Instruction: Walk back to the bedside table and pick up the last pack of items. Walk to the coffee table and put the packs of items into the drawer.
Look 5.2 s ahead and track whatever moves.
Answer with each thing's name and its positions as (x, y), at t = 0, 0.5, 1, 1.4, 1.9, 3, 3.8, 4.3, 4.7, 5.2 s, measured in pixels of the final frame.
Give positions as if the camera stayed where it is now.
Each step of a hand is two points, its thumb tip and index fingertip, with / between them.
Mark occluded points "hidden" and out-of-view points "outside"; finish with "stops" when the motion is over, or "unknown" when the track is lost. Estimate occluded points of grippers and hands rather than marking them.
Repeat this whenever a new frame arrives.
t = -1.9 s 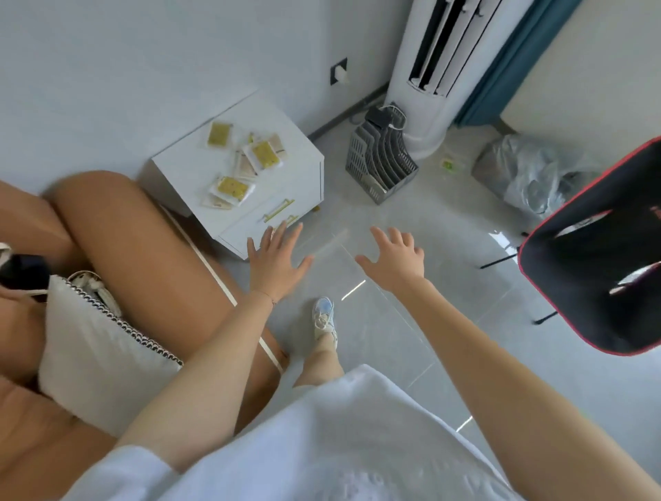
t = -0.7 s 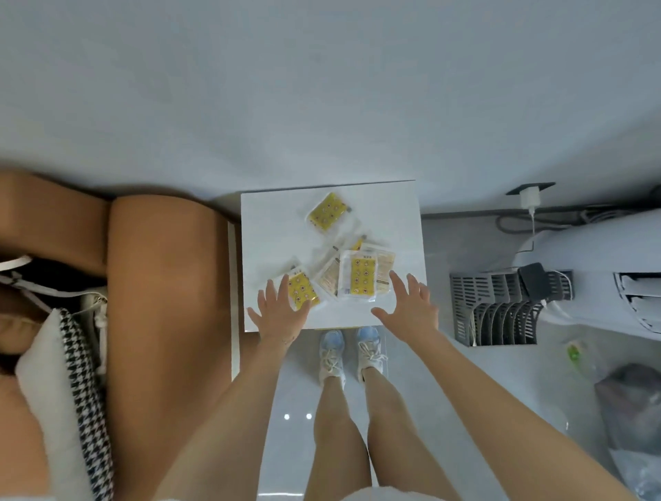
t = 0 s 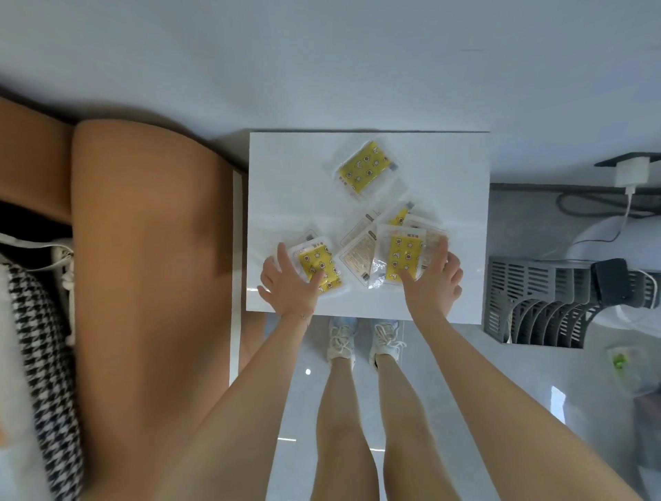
stack of yellow patterned packets: (318, 267) (314, 276) (291, 288) (245, 323) (147, 466) outside outside outside outside outside
stack of yellow patterned packets: (405, 255) (427, 264) (426, 252) (350, 276) (220, 380) outside outside outside outside outside
left hand: (322, 268)/(279, 246) (313, 279)/(303, 283) (288, 298)/(277, 282) (238, 351)/(224, 313) outside/(117, 483) outside outside outside outside outside
right hand: (402, 269)/(447, 241) (424, 278)/(434, 280) (424, 269)/(426, 262) (355, 302)/(361, 276) (226, 407)/(237, 345) outside outside outside outside outside

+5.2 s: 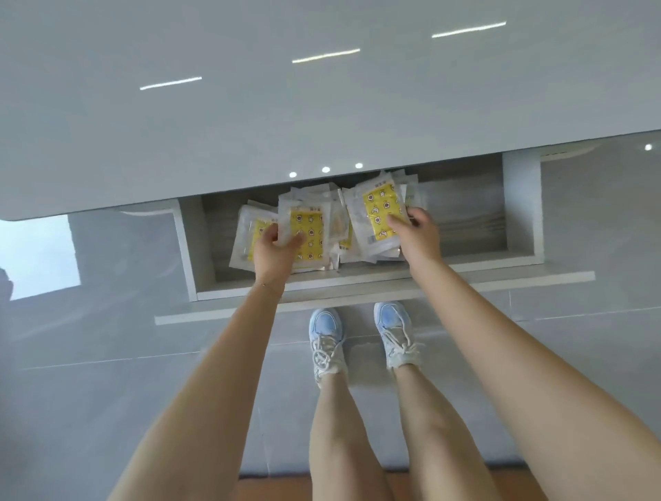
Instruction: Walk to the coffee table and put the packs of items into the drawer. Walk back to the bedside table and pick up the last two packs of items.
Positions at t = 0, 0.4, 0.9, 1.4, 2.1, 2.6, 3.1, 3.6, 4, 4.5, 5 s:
stack of yellow patterned packets: (306, 231) (303, 240) (293, 252) stops
left hand: (304, 234)/(291, 232) (291, 238)/(265, 221) (208, 467)/(98, 329) unknown
right hand: (388, 218)/(391, 216) (393, 225)/(415, 202) (341, 474)/(372, 229) unknown

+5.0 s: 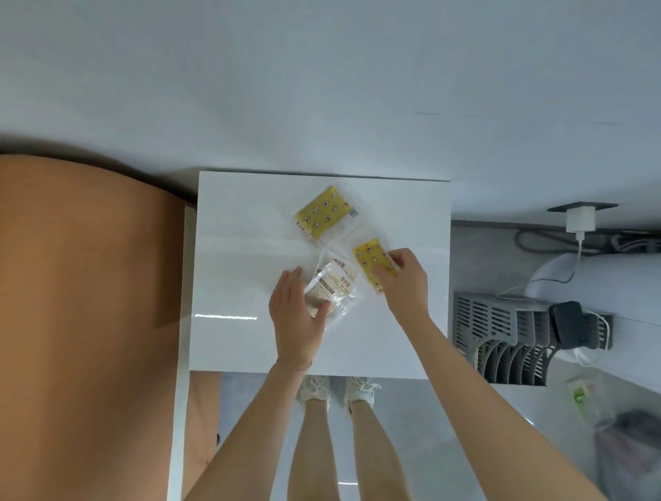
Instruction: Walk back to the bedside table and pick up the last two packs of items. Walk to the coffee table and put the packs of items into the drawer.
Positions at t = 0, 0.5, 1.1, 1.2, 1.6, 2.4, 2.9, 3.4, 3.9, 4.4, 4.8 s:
white packets with printed text: (330, 286) (279, 278) (261, 297) (259, 310) (253, 374) outside outside outside outside outside outside
yellow patterned packet: (374, 262) (332, 219) (320, 241) (328, 254) (343, 339) outside outside outside outside outside outside
yellow patterned packet: (323, 213) (323, 213) (290, 238) (300, 260) (312, 347) outside outside outside outside outside outside
left hand: (330, 300)/(309, 280) (282, 280)/(268, 280) (263, 299)/(249, 290) (261, 310)/(247, 302) (251, 393)/(245, 366) outside outside outside outside outside outside
right hand: (378, 266)/(383, 261) (338, 223)/(363, 190) (328, 241)/(335, 237) (336, 253)/(337, 243) (347, 347)/(349, 333) outside outside outside outside outside outside

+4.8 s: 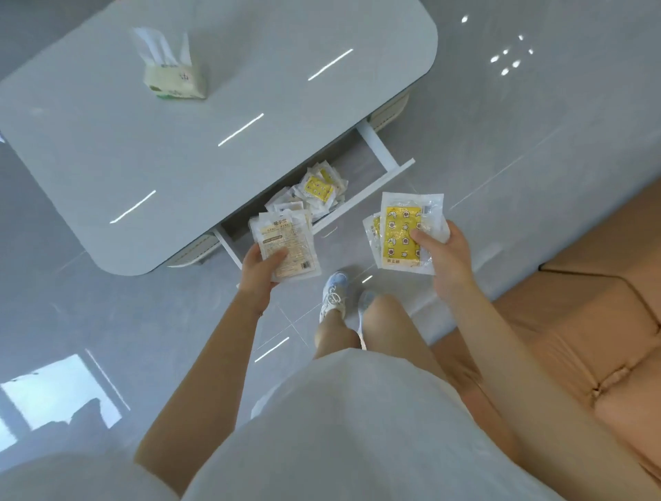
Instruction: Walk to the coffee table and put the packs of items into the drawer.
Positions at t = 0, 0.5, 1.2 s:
white packets with printed text: (286, 245) (283, 228) (260, 235)
yellow patterned packet: (406, 233) (363, 180) (305, 198)
yellow patterned packet: (374, 232) (345, 190) (304, 212)
left hand: (285, 251)/(281, 238) (282, 232)/(279, 229) (260, 236)/(258, 236)
right hand: (409, 232)/(420, 220) (365, 176)/(368, 166) (304, 194)/(310, 193)

